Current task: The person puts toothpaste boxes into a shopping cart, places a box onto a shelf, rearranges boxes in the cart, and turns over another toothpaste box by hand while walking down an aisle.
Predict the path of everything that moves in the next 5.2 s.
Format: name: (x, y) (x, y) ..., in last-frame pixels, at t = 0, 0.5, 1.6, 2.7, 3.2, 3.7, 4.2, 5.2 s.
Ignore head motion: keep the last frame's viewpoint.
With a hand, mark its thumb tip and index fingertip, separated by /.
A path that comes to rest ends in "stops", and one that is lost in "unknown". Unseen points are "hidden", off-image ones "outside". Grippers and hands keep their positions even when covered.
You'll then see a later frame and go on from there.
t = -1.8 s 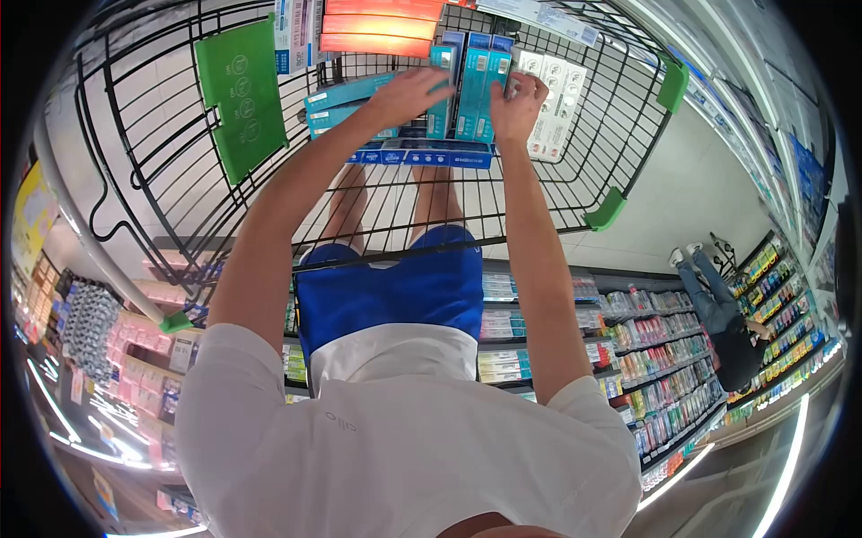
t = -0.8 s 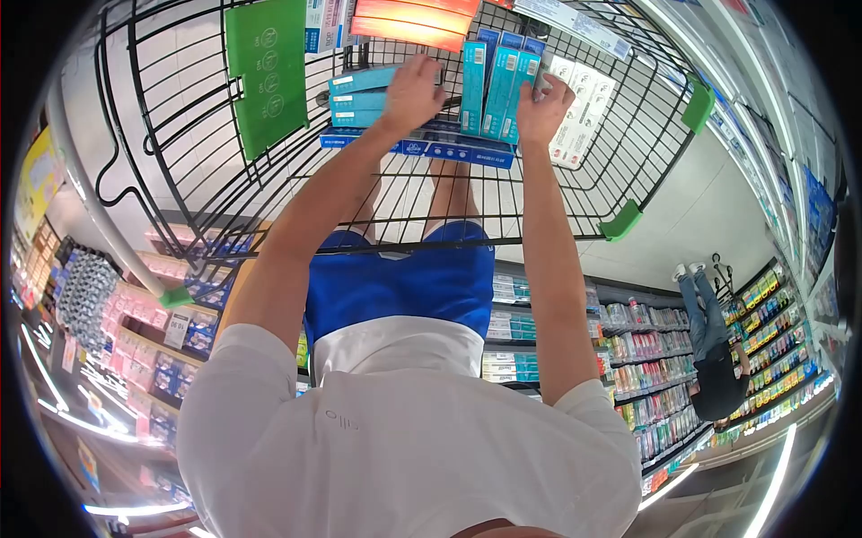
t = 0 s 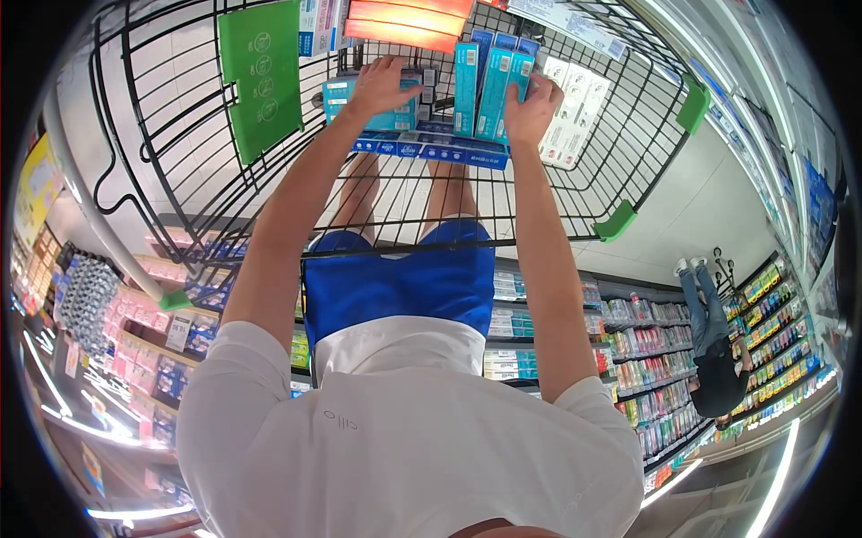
green and white Colgate toothpaste box: (567, 26) (567, 26) (567, 26) (568, 39) (579, 302) (396, 477) (366, 530) outside
stack of teal toothpaste boxes: (370, 102) (371, 102) (381, 101) (374, 104) (348, 208) (348, 208) hidden hidden
left hand: (418, 89)/(403, 60) (422, 82)/(410, 58) (396, 77)/(391, 53) (409, 85)/(397, 63) (444, 302)/(463, 238) (331, 484)/(333, 467) (324, 472)/(305, 473) (305, 511)/(270, 532)
right hand: (514, 86)/(533, 78) (514, 88)/(548, 73) (591, 61)/(606, 70) (613, 68)/(607, 83) (593, 334)/(566, 315) (478, 477)/(449, 456) outside outside

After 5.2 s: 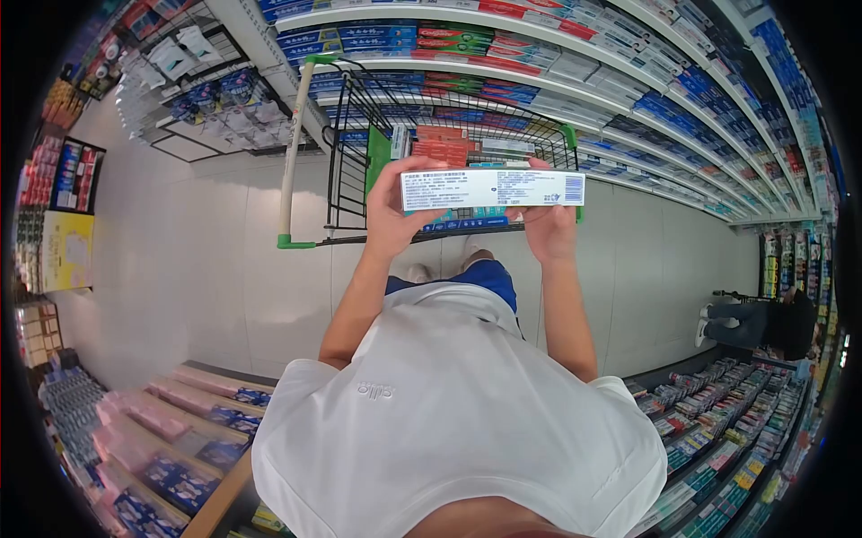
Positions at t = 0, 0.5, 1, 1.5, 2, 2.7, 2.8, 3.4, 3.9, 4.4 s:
green and white Colgate toothpaste box: (493, 188) (502, 186) (505, 184) (513, 182) (518, 183) (520, 182) (520, 183) (509, 190) (491, 189) (494, 188)
left hand: (448, 210)/(428, 160) (430, 211)/(427, 158) (432, 202)/(436, 168) (434, 188)/(446, 170) (431, 174)/(457, 173) (438, 177)/(457, 175) (438, 179)/(456, 176) (417, 186)/(438, 172) (394, 188)/(416, 167) (401, 186)/(417, 156)
right hand: (556, 208)/(530, 161) (570, 200)/(536, 164) (574, 195)/(542, 176) (580, 189)/(552, 180) (584, 182)/(551, 178) (584, 184)/(551, 180) (584, 188)/(551, 183) (577, 209)/(544, 185) (564, 210)/(534, 179) (565, 208)/(542, 177)

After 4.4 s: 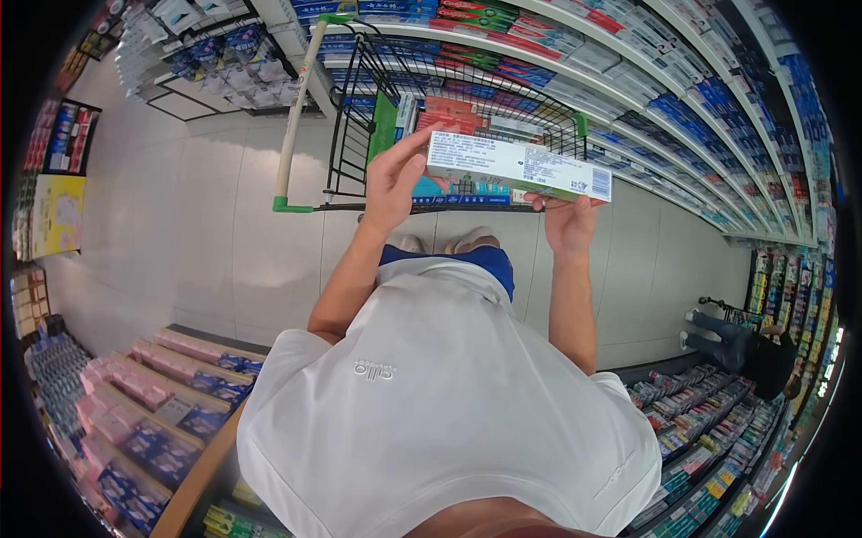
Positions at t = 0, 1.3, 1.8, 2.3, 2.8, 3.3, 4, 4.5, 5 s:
green and white Colgate toothpaste box: (520, 167) (533, 166) (537, 167) (540, 169) (541, 174) (543, 178) (543, 183) stops
left hand: (420, 154)/(439, 124) (437, 151)/(456, 127) (448, 148)/(463, 126) (450, 151)/(466, 129) (451, 153)/(467, 133) (454, 158)/(470, 137) (453, 175)/(469, 141) (450, 186)/(466, 148) (451, 192)/(469, 154)
right hand: (587, 197)/(564, 163) (589, 196)/(580, 166) (595, 199)/(581, 168) (596, 201)/(584, 169) (597, 206)/(584, 173) (598, 208)/(584, 178) (601, 213)/(586, 175) (596, 210)/(578, 170) (597, 212)/(576, 168)

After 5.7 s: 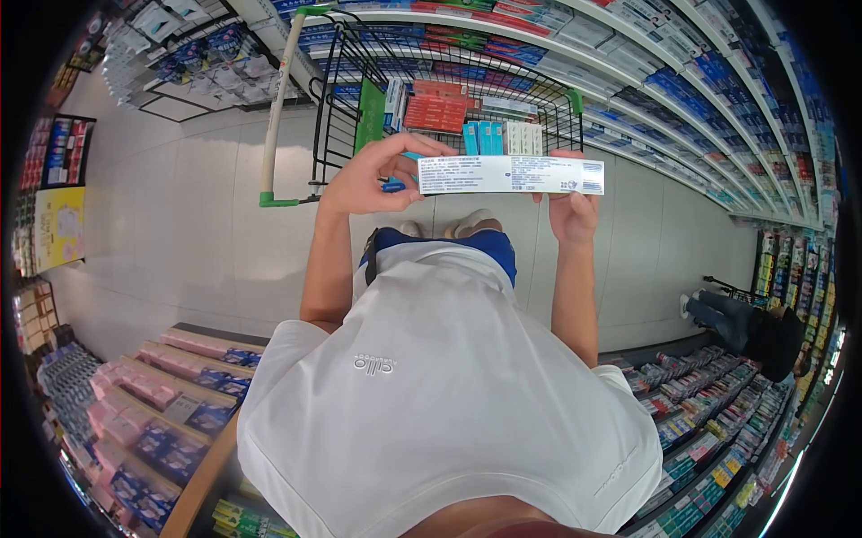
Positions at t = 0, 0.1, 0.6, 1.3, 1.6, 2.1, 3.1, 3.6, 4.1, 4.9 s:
green and white Colgate toothpaste box: (510, 175) (509, 175) (499, 160) (506, 164) (552, 191) (630, 207) (675, 165) (697, 101) (648, 61) outside
left hand: (416, 195)/(438, 156) (414, 196)/(437, 158) (407, 170)/(427, 150) (428, 153)/(439, 154) (505, 181)/(510, 190) (607, 218)/(605, 212) (657, 164)/(663, 139) (663, 93)/(682, 78) (608, 36)/(614, 53) outside
right hand: (575, 196)/(556, 151) (573, 196)/(555, 150) (564, 157)/(543, 145) (566, 156)/(546, 152) (591, 167)/(583, 161) (659, 202)/(651, 192) (682, 188)/(686, 173) (708, 124)/(723, 109) (693, 60)/(675, 82) outside

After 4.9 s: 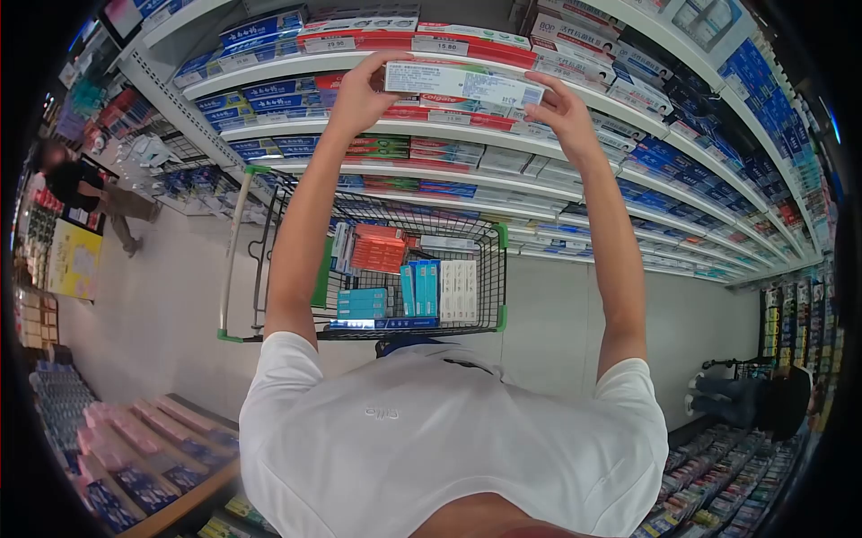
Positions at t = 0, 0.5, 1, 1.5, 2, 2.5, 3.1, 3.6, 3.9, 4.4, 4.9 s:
green and white Colgate toothpaste box: (465, 86) (470, 27) (481, 5) (481, 7) (481, 15) (476, 25) (481, 25) (490, 27) (489, 26) (492, 30) hidden
left hand: (410, 92)/(410, 58) (429, 43)/(426, 9) (437, 13)/outside (431, 13)/outside (438, 24)/outside (439, 29)/(440, 3) (454, 28)/outside (496, 48)/(508, 15) (499, 48)/(511, 17) (494, 152)/(491, 141) (354, 450)/(352, 445)
right hand: (526, 109)/(525, 79) (527, 46)/(534, 19) (533, 27)/(548, 12) (528, 30)/(540, 8) (528, 33)/(539, 11) (523, 38)/(527, 19) (540, 99)/(546, 86) (496, 337)/(502, 334) (510, 385)/(511, 388) (504, 376)/(505, 377) (499, 354)/(499, 351)

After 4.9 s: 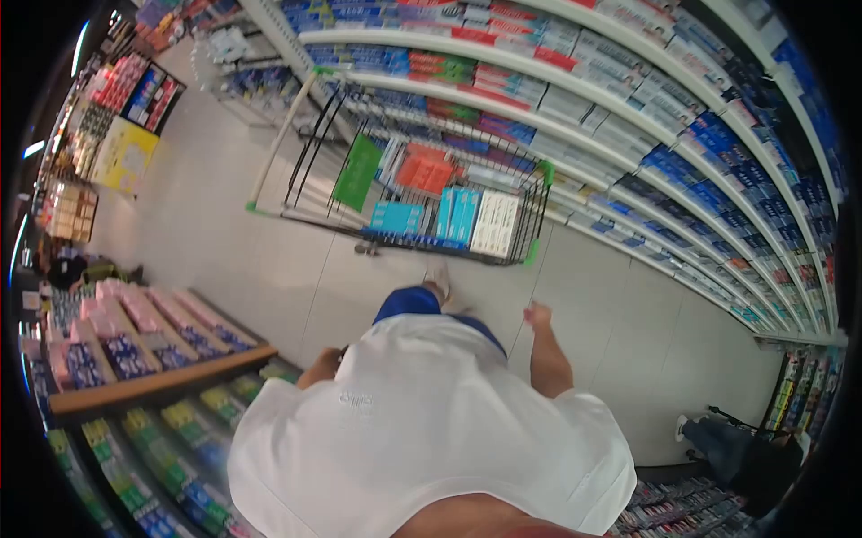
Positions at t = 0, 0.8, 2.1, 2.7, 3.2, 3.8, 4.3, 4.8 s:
green and white Colgate toothpaste box: (493, 178) (493, 178) (493, 178) (493, 178) (493, 178) (490, 174) (427, 123) (428, 87)
left hand: (344, 364)/(344, 359) (387, 212)/(390, 205) (400, 216)/(401, 205) (402, 207)/(402, 199) (470, 178)/(469, 171) (473, 180)/(469, 167) (406, 120)/(390, 92) (375, 99)/(339, 69)
right hand: (519, 305)/(521, 304) (476, 242)/(483, 238) (443, 212)/(450, 214) (467, 204)/(471, 204) (504, 188)/(518, 188) (503, 179)/(515, 181) (449, 146)/(469, 146) (476, 104)/(505, 85)

